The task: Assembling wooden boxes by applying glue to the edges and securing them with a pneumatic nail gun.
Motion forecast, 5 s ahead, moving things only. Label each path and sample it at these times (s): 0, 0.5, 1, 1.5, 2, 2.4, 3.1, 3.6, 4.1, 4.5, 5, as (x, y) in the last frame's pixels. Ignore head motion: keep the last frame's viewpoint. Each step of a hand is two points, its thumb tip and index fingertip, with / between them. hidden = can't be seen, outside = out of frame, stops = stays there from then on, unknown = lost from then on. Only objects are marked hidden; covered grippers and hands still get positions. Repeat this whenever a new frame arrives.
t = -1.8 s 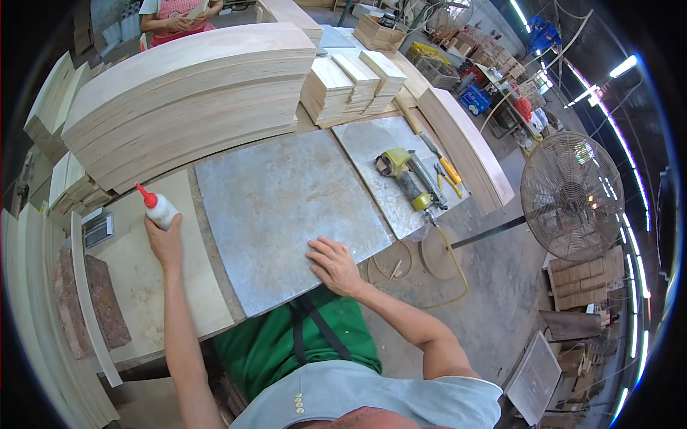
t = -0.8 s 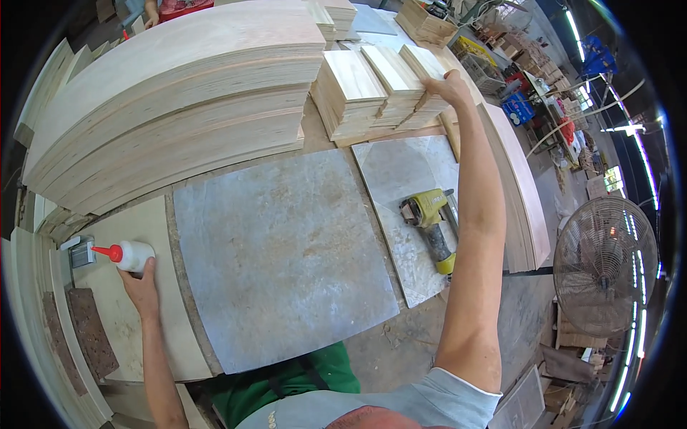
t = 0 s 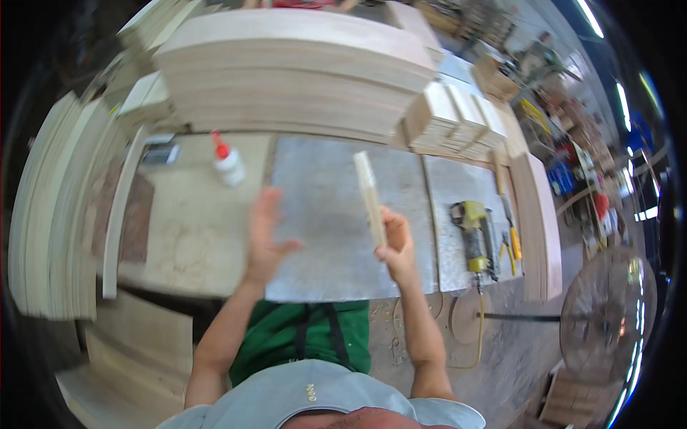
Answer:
white glue bottle with red nozzle: (228, 164) (228, 164) (229, 166) (251, 187) (404, 222) (428, 227) (423, 226) (404, 221) (384, 215) stops
short wooden board: (370, 201) (242, 248) (214, 236) (202, 256) (257, 258) (276, 256) (321, 244) stops
left hand: (289, 236)/(257, 192) (265, 276)/(233, 218) (244, 256)/(196, 215) (235, 275)/(185, 236) (288, 280)/(233, 233) (305, 281)/(254, 230) (334, 271)/(306, 215) stops
right hand: (376, 249)/(386, 211) (281, 286)/(278, 242) (236, 183)/(251, 146) (261, 200)/(263, 180) (430, 241)/(429, 206) (453, 236)/(438, 207) (446, 230)/(444, 193) (420, 226)/(427, 190) (389, 219)/(404, 183) (377, 219)/(396, 186) (379, 214)/(399, 184)

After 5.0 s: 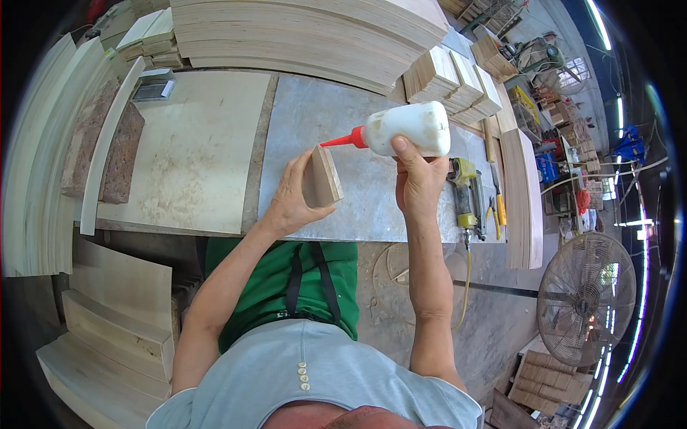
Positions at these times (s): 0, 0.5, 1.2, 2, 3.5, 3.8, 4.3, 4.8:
white glue bottle with red nozzle: (401, 131) (411, 148) (426, 145) (415, 138) (395, 179) (386, 179) (400, 184) (414, 137)
right hand: (394, 139)/(412, 116) (407, 158)/(420, 133) (427, 153)/(433, 130) (413, 144)/(421, 126) (412, 177)/(398, 168) (403, 178)/(388, 169) (421, 185)/(404, 172) (422, 138)/(420, 127)

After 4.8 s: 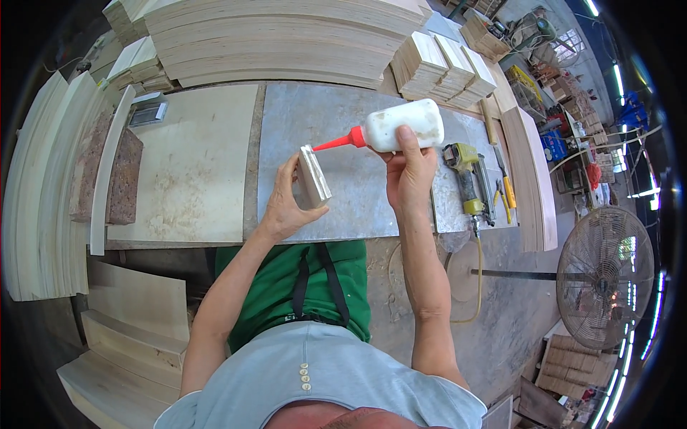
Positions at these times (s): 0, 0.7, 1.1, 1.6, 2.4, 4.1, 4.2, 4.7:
white glue bottle with red nozzle: (398, 127) (415, 153) (414, 157) (411, 148) (395, 134) (427, 153) (424, 149) (375, 105)
short wooden board: (313, 177) (313, 177) (314, 177) (315, 177) (315, 176) (252, 179) (254, 179) (298, 164)
left hand: (323, 210)/(298, 151) (323, 210)/(297, 152) (323, 209)/(298, 152) (326, 209)/(298, 151) (324, 209)/(298, 152) (277, 212)/(244, 158) (278, 212)/(245, 158) (316, 197)/(279, 143)
right hand: (406, 126)/(404, 115) (430, 155)/(418, 141) (433, 158)/(417, 144) (427, 149)/(415, 135) (401, 136)/(402, 122) (424, 171)/(435, 150) (423, 166)/(433, 144) (374, 99)/(374, 96)

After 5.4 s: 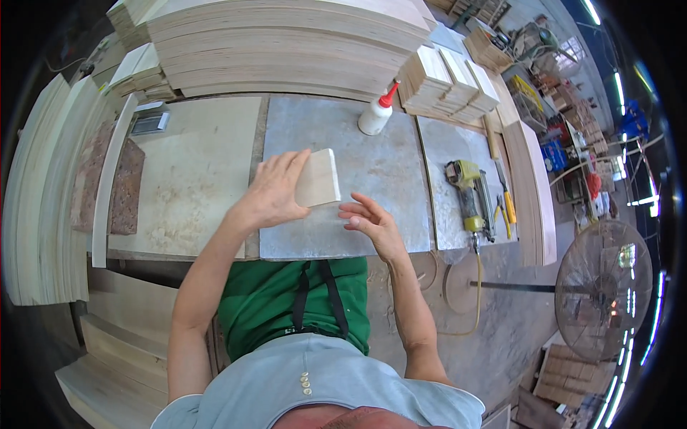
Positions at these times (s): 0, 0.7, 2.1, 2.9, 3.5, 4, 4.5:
short wooden board: (315, 179) (324, 215) (313, 219) stops
long wooden plank: (27, 166) (27, 166) (27, 166) (20, 173) (18, 175) hidden (77, 158)
left hand: (305, 206)/(304, 148) (319, 239)/(331, 194) (41, 229)/(27, 220) unknown
right hand: (353, 220)/(354, 194) (391, 222)/(388, 215) (395, 218)/(392, 212) (400, 216)/(397, 212) (398, 216)/(396, 210) (392, 219)/(390, 215) (401, 178)/(394, 168)

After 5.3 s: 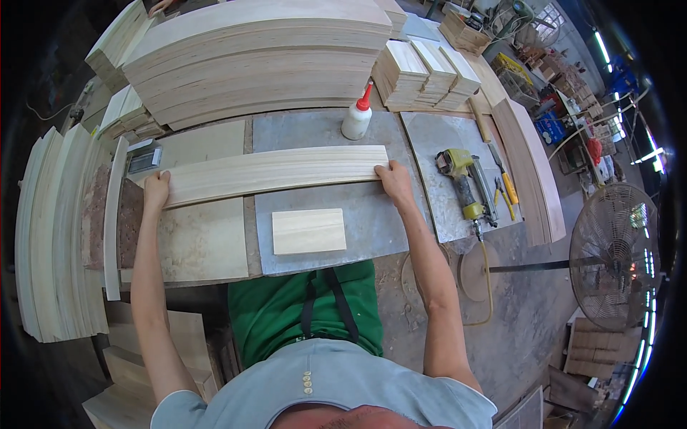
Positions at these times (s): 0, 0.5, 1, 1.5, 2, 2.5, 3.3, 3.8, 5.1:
short wooden board: (308, 231) (308, 231) (308, 231) (317, 230) (339, 243) (298, 219) (387, 218) (415, 231) (400, 198)
long wooden plank: (274, 172) (280, 159) (284, 173) (291, 166) (291, 166) (288, 164) (287, 164) (284, 166) (215, 182)
left hand: (167, 172)/(161, 172) (162, 171)/(150, 158) (161, 180)/(152, 175) (305, 254)/(306, 221) (330, 267)/(330, 235) (303, 254)/(290, 204) (342, 230)/(349, 182) (311, 187)/(326, 152) (267, 197)/(283, 152)
right hand: (378, 167)/(385, 167) (393, 168)/(397, 160) (410, 176)/(403, 170) (394, 180)/(395, 170) (392, 180)/(391, 171) (392, 180)/(395, 170) (379, 245)/(395, 186) (415, 245)/(431, 202) (399, 213)/(413, 168)

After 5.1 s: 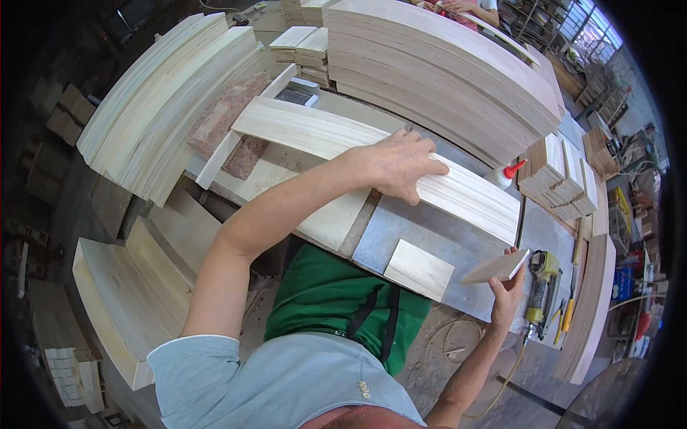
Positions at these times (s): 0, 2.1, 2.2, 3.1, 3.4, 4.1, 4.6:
short wooden board: (497, 267) (479, 255) (479, 254) (479, 252) (478, 251) (478, 251) (489, 261)
long wooden plank: (381, 158) (426, 191) (426, 191) (474, 213) (472, 214) (470, 213) (467, 211)
left hand: (408, 199)/(439, 172) (384, 202)/(428, 170) (384, 202)/(428, 170) (475, 265)/(505, 245) (474, 255)/(500, 244) (479, 253)/(498, 243) (480, 251)/(500, 243)
right hand: (491, 278)/(518, 250) (475, 263)/(496, 213) (475, 263)/(496, 213) (473, 265)/(496, 217) (470, 264)/(493, 215) (470, 263)/(493, 215) (491, 263)/(516, 226)

